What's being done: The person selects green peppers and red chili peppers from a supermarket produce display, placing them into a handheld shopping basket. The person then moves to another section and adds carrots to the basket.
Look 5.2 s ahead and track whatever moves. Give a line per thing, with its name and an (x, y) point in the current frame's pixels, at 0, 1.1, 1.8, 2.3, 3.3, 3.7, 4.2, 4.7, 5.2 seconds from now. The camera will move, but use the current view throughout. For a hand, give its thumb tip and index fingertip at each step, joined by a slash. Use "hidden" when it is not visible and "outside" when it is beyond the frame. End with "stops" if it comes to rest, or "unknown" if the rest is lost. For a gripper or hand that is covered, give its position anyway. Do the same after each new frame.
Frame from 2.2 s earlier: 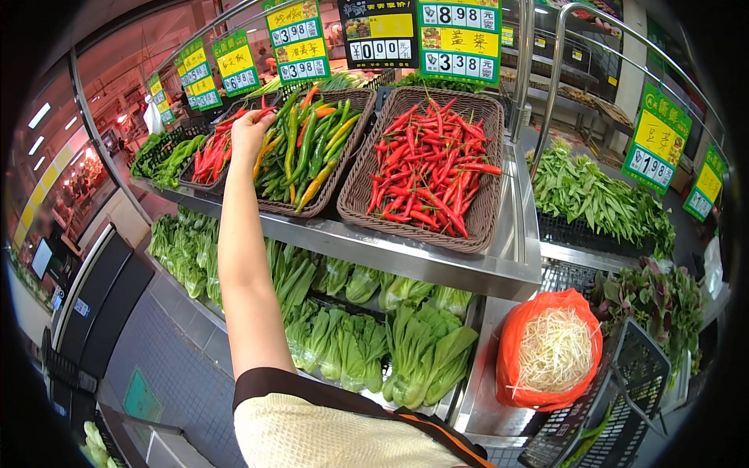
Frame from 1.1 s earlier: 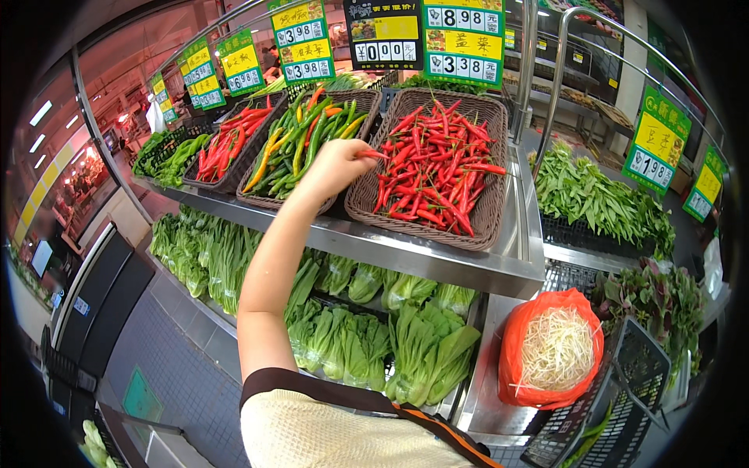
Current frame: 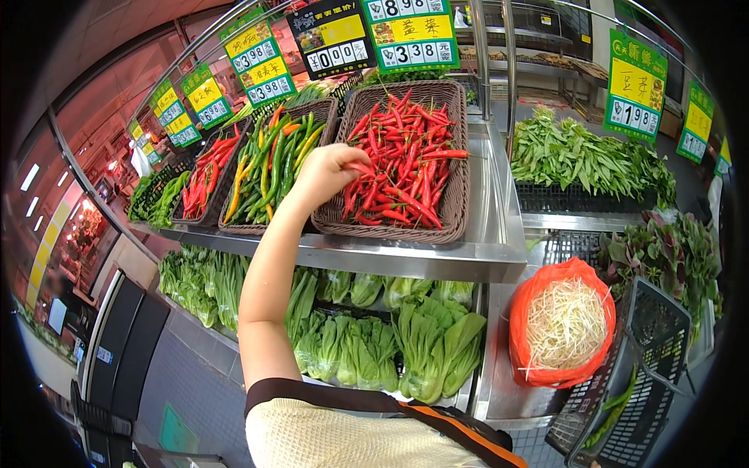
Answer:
small bunch of red chilies: (358, 168) hidden (332, 129) (347, 114) (344, 141) hidden hidden hidden (289, 204)
left hand: (362, 176)/(366, 164) (403, 202)/(419, 199) (368, 135)/(371, 113) (390, 129)/(387, 101) (392, 174)/(403, 172) (425, 188)/(425, 182) (425, 185)/(424, 177) (406, 164)/(402, 158) (325, 211)/(325, 202)

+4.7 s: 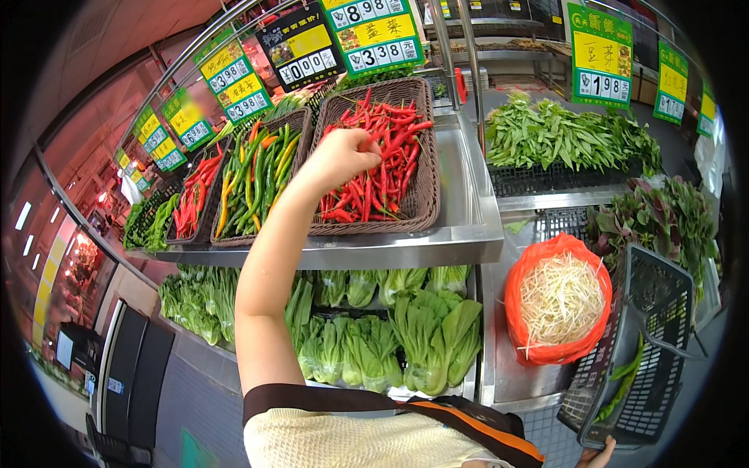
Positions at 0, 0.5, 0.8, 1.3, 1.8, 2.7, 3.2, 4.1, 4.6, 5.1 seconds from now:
dark grey shopping basket: (632, 349) (631, 350) (639, 357) (627, 389) (644, 449) hidden hidden hidden hidden hidden
small bunch of red chilies: hidden (269, 212) (416, 313) (516, 413) (612, 411) hidden hidden hidden hidden hidden
left hand: (375, 161)/(371, 157) (303, 215)/(302, 206) (434, 330)/(432, 327) (524, 425)/(521, 425) (613, 423)/(611, 421) unknown
right hand: (614, 434)/(608, 434) (610, 437)/(605, 435) (607, 440)/(605, 435) outside unknown

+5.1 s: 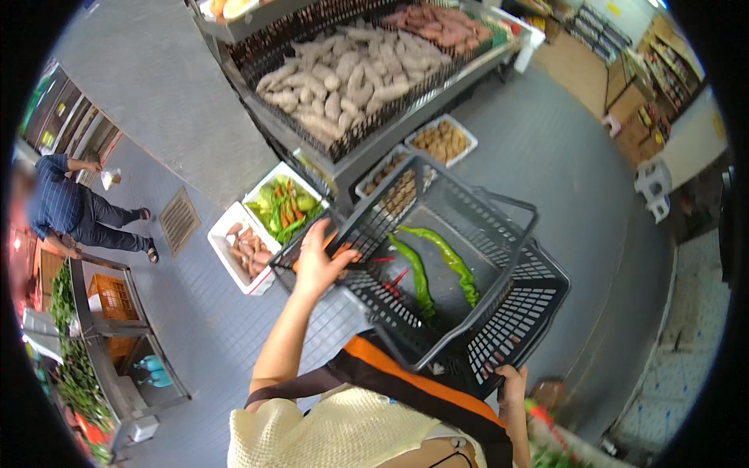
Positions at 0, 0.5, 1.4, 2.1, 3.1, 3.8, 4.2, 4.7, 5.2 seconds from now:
dark grey shopping basket: (435, 275) (392, 163) (349, 206) (373, 195) (364, 207) (373, 221) (376, 214) (361, 278) (380, 290)
small bunch of red chilies: (391, 276) (403, 185) (432, 187) (454, 181) (444, 203) (451, 203) hidden hidden hidden
brown wicker tray of mixed peppers: hidden outside outside outside outside outside outside outside (486, 14)
small green bell pepper: hidden hidden hidden hidden hidden hidden hidden outside (409, 5)
left hand: (352, 254)/(332, 225) (329, 230)/(321, 219) (432, 237)/(427, 238) (489, 221)/(484, 220) (455, 250)/(454, 249) (476, 247)/(455, 256) (484, 224)/(465, 235) (483, 263)/(470, 278) (474, 305)/(468, 304)
right hand: (500, 371)/(513, 341) (515, 148)/(495, 126) outside outside outside outside outside outside (512, 48)/(497, 42)

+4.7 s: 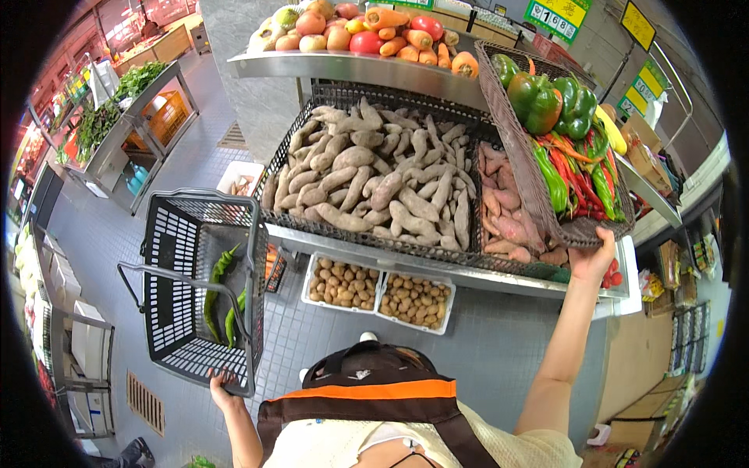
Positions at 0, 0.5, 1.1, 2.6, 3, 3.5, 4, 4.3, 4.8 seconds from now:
dark grey shopping basket: (205, 290) (229, 310) (255, 352) (189, 292) stops
brown wicker tray of mixed peppers: (552, 146) (454, 229) (413, 233) (398, 248) (297, 345) (225, 408) (194, 381) (186, 355) (200, 328)
large green bell pepper: (573, 108) (470, 197) (413, 216) (383, 234) (265, 357) (201, 433) (171, 394) (159, 359) (174, 331)
green bell pepper with orange patch: (535, 103) (430, 188) (403, 217) (354, 252) (269, 385) (227, 450) (191, 415) (174, 380) (186, 351)
orange and green bell pepper: hidden hidden hidden (382, 200) (256, 329) (199, 425) (173, 398) (165, 368) (180, 340)
small green bell pepper: (504, 70) (409, 148) (384, 178) (339, 215) (240, 366) (214, 455) (182, 424) (168, 392) (180, 360)
long wrinkled light green pepper: hidden hidden hidden hidden hidden (233, 391) (204, 363) (194, 337) (210, 315)
left hand: (219, 375)/(210, 367) (222, 386)/(227, 383) (249, 389)/(251, 387) (340, 252)/(348, 249) (268, 385)/(272, 377) (243, 453)/(242, 444) (205, 427)/(207, 420) (182, 394)/(190, 391) (195, 364)/(202, 361)
right hand: (601, 227)/(593, 210) (489, 315)/(491, 289) (441, 308)/(438, 295) (432, 321)/(437, 302) (360, 378)/(356, 358) (240, 395)/(229, 384) (201, 357)/(196, 351) (185, 324)/(183, 319) (201, 302)/(200, 296)

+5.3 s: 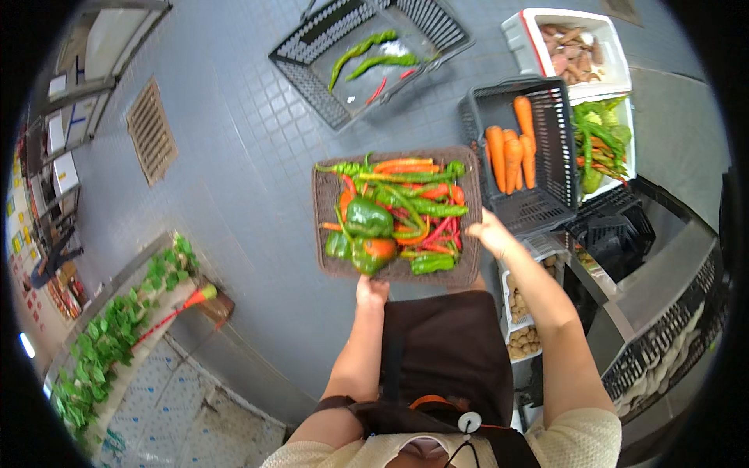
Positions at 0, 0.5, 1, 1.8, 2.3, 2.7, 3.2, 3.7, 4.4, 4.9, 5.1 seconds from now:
brown wicker tray of mixed peppers: (397, 216) (379, 163) stops
large green bell pepper: (369, 218) (364, 171) (372, 168) (372, 168) (372, 168) (381, 162) (464, 158) (426, 132) stops
green bell pepper with orange patch: (373, 254) (373, 195) (382, 191) (382, 191) (382, 191) (382, 191) (382, 191) (377, 191) (454, 152) (431, 167) (431, 167)
orange and green bell pepper: (348, 204) (339, 172) stops
small green bell pepper: (339, 246) (346, 202) (353, 198) stops
long wrinkled light green pepper: (433, 208) (408, 150) (394, 144) stops
left hand: (366, 266)/(372, 262) (381, 219)/(383, 221) (409, 103)/(387, 77) (358, 125)/(349, 112) (344, 122)/(336, 109) stops
right hand: (468, 231)/(460, 208) (435, 156)/(429, 143) (433, 65)/(439, 49) (407, 148)/(406, 137) (394, 164)/(394, 140) (388, 176)/(395, 147) (456, 166)/(480, 159) (389, 202)/(382, 182) (450, 160)/(480, 147) (349, 183)/(341, 176) (347, 170)/(347, 155)

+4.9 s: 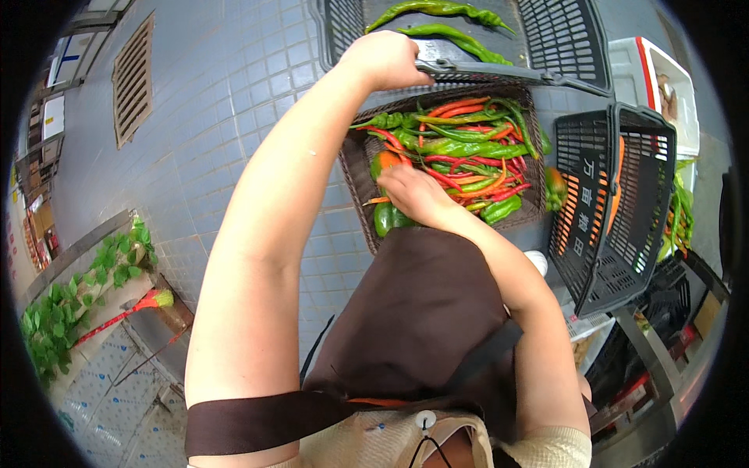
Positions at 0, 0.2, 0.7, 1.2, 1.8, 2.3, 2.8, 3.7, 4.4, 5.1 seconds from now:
dark grey shopping basket: (459, 37) (454, 33) (462, 27) (463, 26) (465, 35) (458, 42) (461, 33) (463, 26) (464, 17) (468, 6)
orange and green bell pepper: (385, 166) (378, 168) (465, 125) (557, 201) (534, 241) stops
small green bell pepper: (390, 219) (390, 219) (390, 219) (390, 219) (390, 219) (388, 208) (543, 192) hidden (545, 240) (545, 240)
long wrinkled light green pepper: (470, 149) (470, 149) (470, 149) (470, 149) (470, 149) (470, 149) (470, 149) (449, 145) (503, 196) (592, 185)
left hand: (429, 84)/(406, 65) (426, 84)/(403, 68) (426, 83)/(402, 67) (417, 82)/(390, 68) (423, 83)/(399, 65) (423, 83)/(397, 67) (416, 80)/(395, 62) (411, 93)/(411, 79) (417, 70)/(408, 60) (402, 70)/(398, 57)
right hand: (394, 193)/(383, 180) (387, 171)/(390, 148) (486, 120)/(474, 121) (571, 204)/(553, 213) (541, 253)/(520, 251) (402, 222)/(393, 175) (552, 199)/(553, 188) (474, 157)/(493, 132) (553, 223)/(558, 205) (601, 260)/(614, 238)

